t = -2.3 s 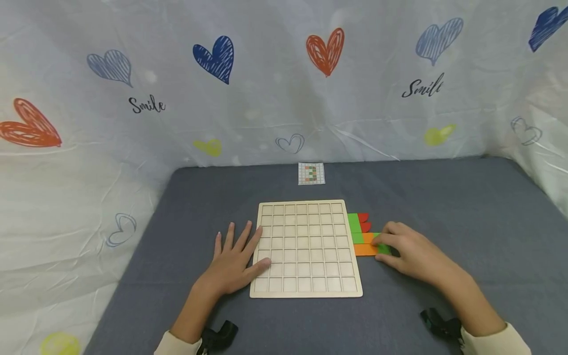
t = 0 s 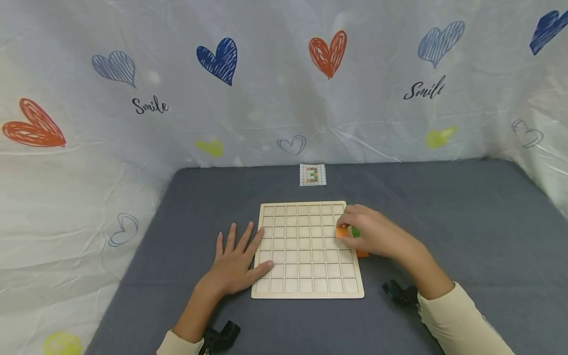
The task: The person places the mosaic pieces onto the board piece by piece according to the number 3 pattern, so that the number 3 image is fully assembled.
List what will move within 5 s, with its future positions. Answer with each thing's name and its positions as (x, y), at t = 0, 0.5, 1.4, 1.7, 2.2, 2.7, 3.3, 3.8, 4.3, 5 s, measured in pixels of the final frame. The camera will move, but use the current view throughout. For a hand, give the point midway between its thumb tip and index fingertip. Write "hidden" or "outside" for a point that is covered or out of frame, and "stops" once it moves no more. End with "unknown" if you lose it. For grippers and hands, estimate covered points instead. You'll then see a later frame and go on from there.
orange square mosaic tile: (342, 233) (312, 226) (291, 220) stops
green square mosaic tile: (387, 251) (387, 251) (387, 251) (387, 251) (387, 251) (387, 251) (387, 251) (386, 253) (385, 248) (359, 237)
right hand: (338, 236) (308, 230) (288, 224) (288, 223) (290, 224) (309, 228) (378, 256) (382, 259) (381, 251) (356, 241)

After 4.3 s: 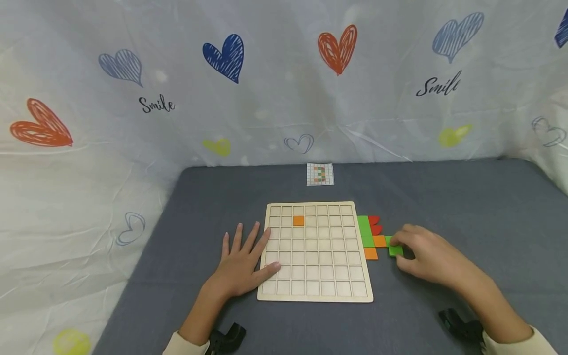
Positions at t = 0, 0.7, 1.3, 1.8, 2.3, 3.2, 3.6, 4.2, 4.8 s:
green square mosaic tile: (396, 251) (368, 240) (341, 232) (326, 225) (313, 222) stops
right hand: (391, 254) (365, 243) (339, 234) (324, 228) (311, 224) (309, 223) (310, 228) (374, 218) (372, 213)

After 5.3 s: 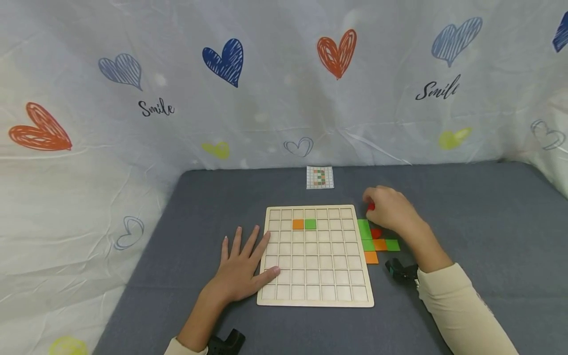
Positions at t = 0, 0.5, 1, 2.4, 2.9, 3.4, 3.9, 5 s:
red quarter-circle mosaic tile: (372, 206) (342, 217) (334, 223) (322, 225) stops
right hand: (367, 207) (336, 219) (329, 227) (322, 234) (326, 236) (328, 238) (362, 229) (384, 243)

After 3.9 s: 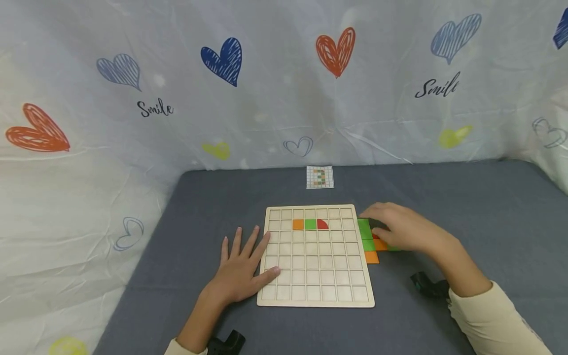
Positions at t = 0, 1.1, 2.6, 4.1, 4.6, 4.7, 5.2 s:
green square mosaic tile: (393, 248) (391, 239) (330, 237) (324, 237) stops
right hand: (363, 228) (385, 242) (328, 241) (331, 239) (329, 241) (327, 241) (330, 236)

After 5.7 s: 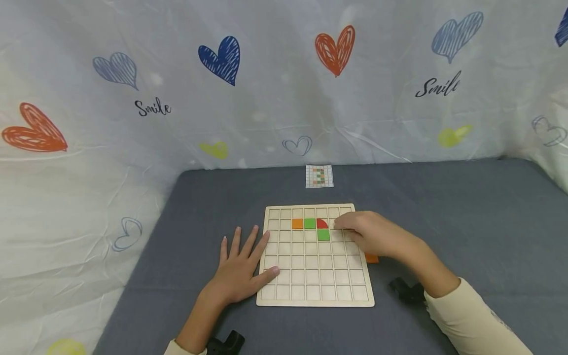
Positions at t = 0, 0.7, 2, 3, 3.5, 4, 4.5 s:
orange square mosaic tile: hidden (379, 245) (369, 247) (342, 247) (330, 248) (324, 247) (324, 247)
right hand: (338, 233) (377, 250) (367, 251) (342, 251) (329, 254) (322, 254) (324, 253)

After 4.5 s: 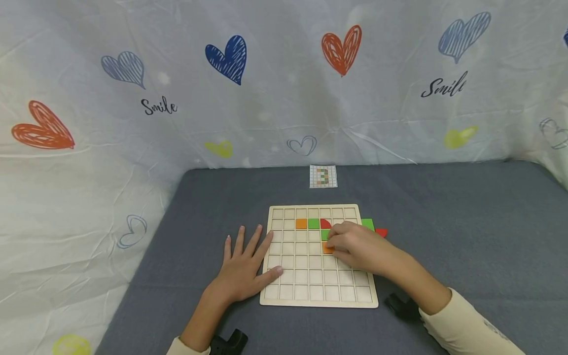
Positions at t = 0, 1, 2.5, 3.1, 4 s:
green square mosaic tile: (367, 223) (367, 223) (367, 223) (367, 225) (338, 244)
right hand: (329, 253) (331, 250) (369, 229) (369, 228) (338, 246)

